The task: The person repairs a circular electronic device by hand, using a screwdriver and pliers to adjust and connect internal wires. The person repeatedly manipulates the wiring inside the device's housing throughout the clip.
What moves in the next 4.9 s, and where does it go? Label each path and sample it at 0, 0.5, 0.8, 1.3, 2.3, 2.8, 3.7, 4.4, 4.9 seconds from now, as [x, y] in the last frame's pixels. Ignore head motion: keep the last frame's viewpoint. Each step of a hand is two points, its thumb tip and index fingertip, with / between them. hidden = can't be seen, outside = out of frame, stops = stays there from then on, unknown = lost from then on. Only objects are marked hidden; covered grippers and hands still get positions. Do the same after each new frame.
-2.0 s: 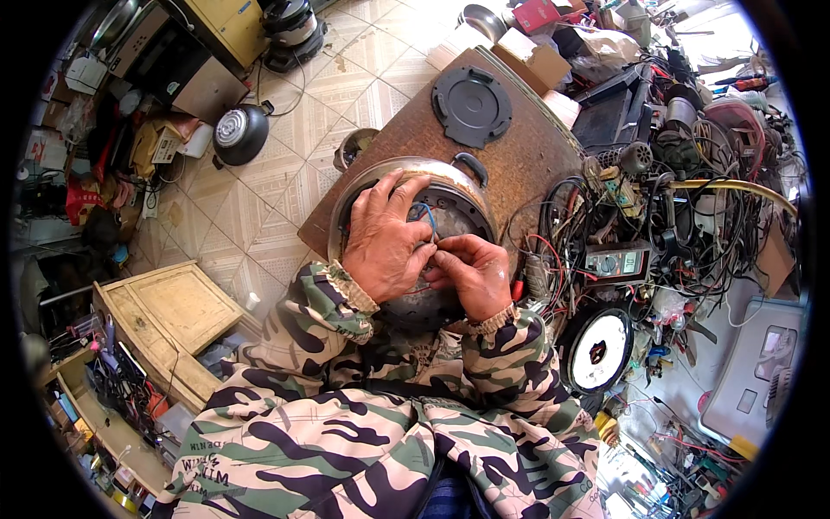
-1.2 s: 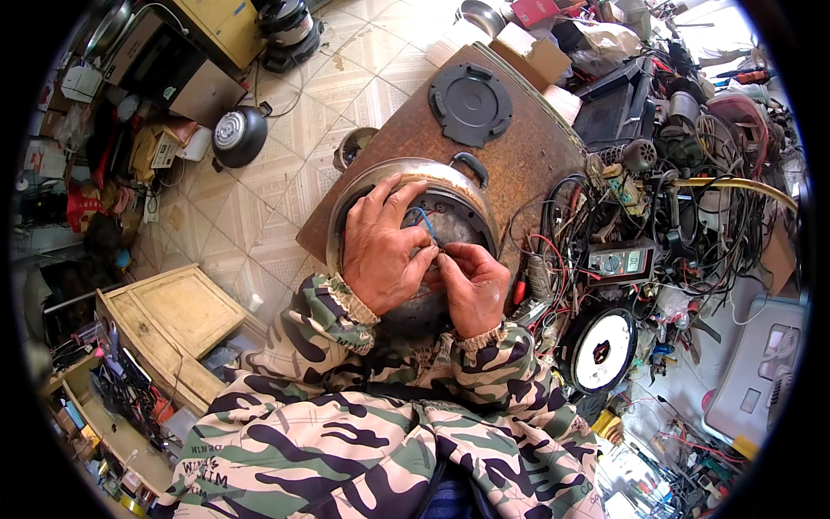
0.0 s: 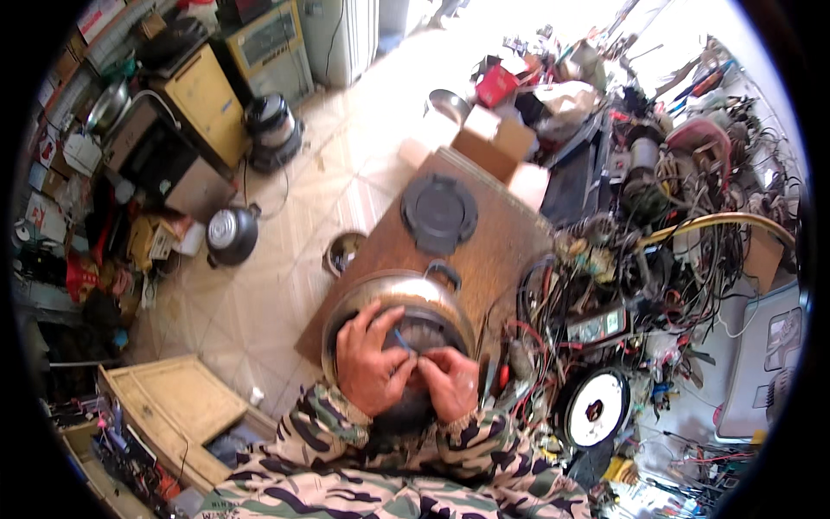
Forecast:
round steel electric pot with exposed wiring: [399, 340] [398, 343] [401, 347] [403, 348] [416, 357] [417, 357] [412, 354] [405, 351] [405, 350]
red-handled screwdriver: [503, 370] [503, 370] [503, 370] [503, 370] [503, 370] [503, 367] [549, 405] [447, 400] [445, 395]
left hand: [410, 362]/[404, 357] [407, 361]/[403, 353] [402, 359]/[401, 350] [403, 354]/[403, 345] [385, 349]/[386, 341] [389, 351]/[388, 342] [392, 354]/[395, 347] stops
right hand: [421, 359]/[418, 356] [415, 360]/[416, 357] [411, 360]/[415, 355] [414, 361]/[420, 352] [476, 396]/[482, 394] [493, 374]/[500, 372] [538, 409]/[555, 401] [435, 413]/[461, 401] [435, 406]/[460, 393]

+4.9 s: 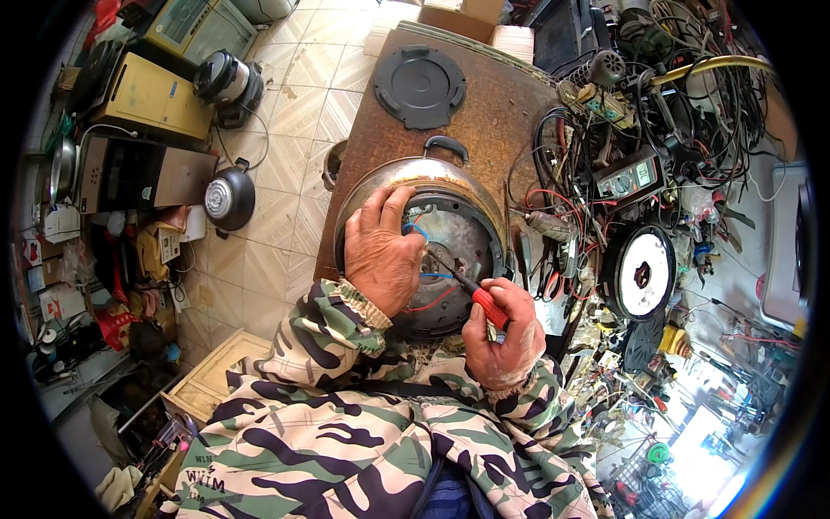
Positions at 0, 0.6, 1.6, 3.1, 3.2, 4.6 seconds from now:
red-handled screwdriver: [476, 293] [467, 295] [493, 287] [487, 286] [487, 286] [481, 282]
right hand: [472, 304]/[496, 283] [464, 311]/[472, 286] [486, 304]/[508, 280] [488, 300]/[507, 276] [487, 300]/[506, 274] [483, 296]/[500, 268]

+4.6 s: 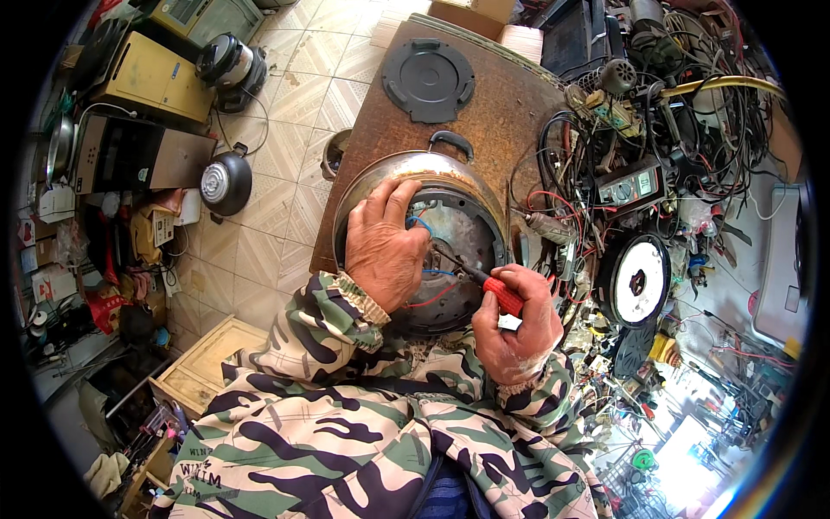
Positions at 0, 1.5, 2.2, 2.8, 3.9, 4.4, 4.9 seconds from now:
round steel electric pot with exposed wiring: [423, 241] [421, 241] [421, 242] [422, 242] [417, 244] [408, 246] [399, 244]
red-handled screwdriver: [489, 283] [499, 280] [489, 281] [472, 284] [464, 268] [455, 268] [445, 243]
left hand: [421, 249]/[418, 243] [422, 248]/[418, 244] [422, 251]/[417, 247] [426, 255]/[418, 250] [430, 245]/[427, 235] [457, 314]/[444, 278] [471, 294]/[433, 265]
right hand: [485, 295]/[504, 268] [500, 286]/[520, 265] [482, 289]/[502, 265] [462, 292]/[475, 270] [456, 275]/[469, 264] [452, 274]/[458, 262] [449, 251]/[448, 231]

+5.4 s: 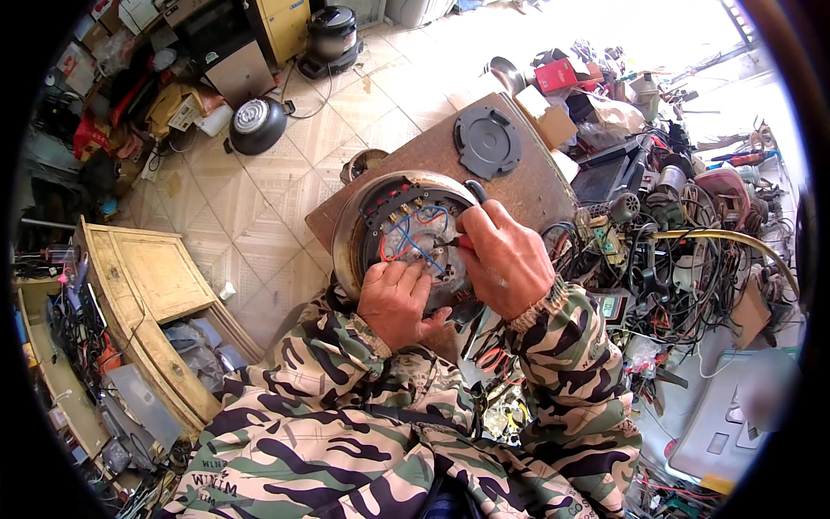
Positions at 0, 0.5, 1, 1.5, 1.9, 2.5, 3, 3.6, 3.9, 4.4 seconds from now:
red-handled screwdriver: [462, 241] [463, 243] [469, 245] [454, 245] [462, 242] [463, 246] [465, 241] [460, 244] [435, 237] [440, 232]
right hand: [455, 248]/[469, 231] [450, 246]/[471, 233] [461, 254]/[482, 239] [465, 251]/[473, 237] [454, 252]/[470, 231] [453, 251]/[474, 242] [456, 251]/[467, 232] [457, 253]/[466, 238] [435, 245]/[446, 246] [449, 205]/[447, 239]

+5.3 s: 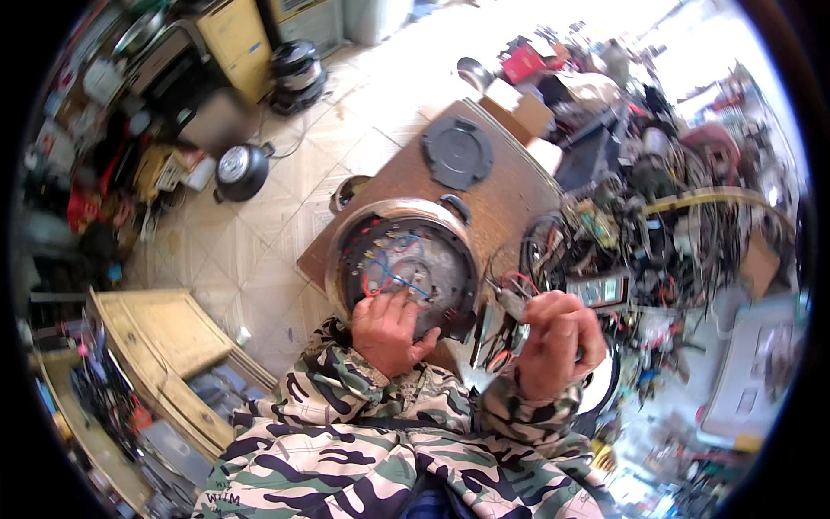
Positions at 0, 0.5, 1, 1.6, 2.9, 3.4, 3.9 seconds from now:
round steel electric pot with exposed wiring: [403, 270] [428, 280] [427, 280] [428, 279] [423, 280] stops
red-handled screwdriver: [576, 350] [463, 390] [455, 391] [441, 386] [515, 333] [478, 293] [484, 284]
left hand: [433, 332]/[413, 302] [386, 330]/[397, 312] [402, 294]/[434, 242] [421, 321]/[435, 308] [394, 315]/[405, 307] [387, 308]/[399, 300] [389, 307]/[401, 301]
right hand: [554, 312]/[542, 331] [443, 379]/[448, 384] [439, 381]/[445, 385] [426, 378]/[431, 382] [508, 325]/[511, 325] [468, 309]/[479, 304] [491, 363]/[496, 373]

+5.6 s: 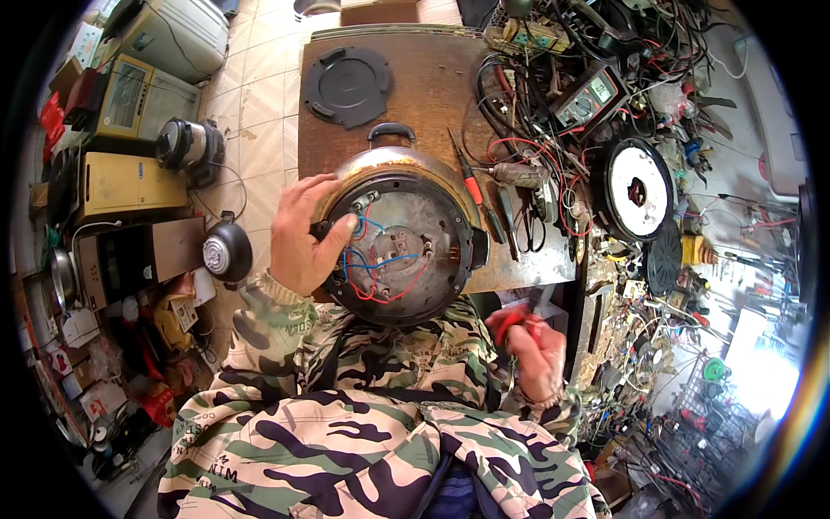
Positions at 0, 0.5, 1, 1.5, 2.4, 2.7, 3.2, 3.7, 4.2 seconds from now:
round steel electric pot with exposed wiring: [399, 235] [388, 234] [380, 225] [382, 223] [392, 229] stops
red-handled needle-nose pliers: [511, 324] [470, 307] [466, 298] [470, 299] [468, 303] [469, 310] [464, 311] [459, 301] [463, 301]
left hand: [347, 221]/[336, 184] [365, 227]/[357, 188] [365, 231]/[358, 191] [364, 233]/[360, 192] [424, 266]/[431, 255] [425, 270]/[434, 252] stops
right hand: [513, 332]/[503, 319] [465, 330]/[474, 337] [461, 316]/[473, 328] [465, 323]/[474, 338] [465, 327]/[470, 333] [463, 334]/[468, 340] [458, 335]/[465, 343] [453, 324]/[461, 332] [455, 322]/[463, 331]

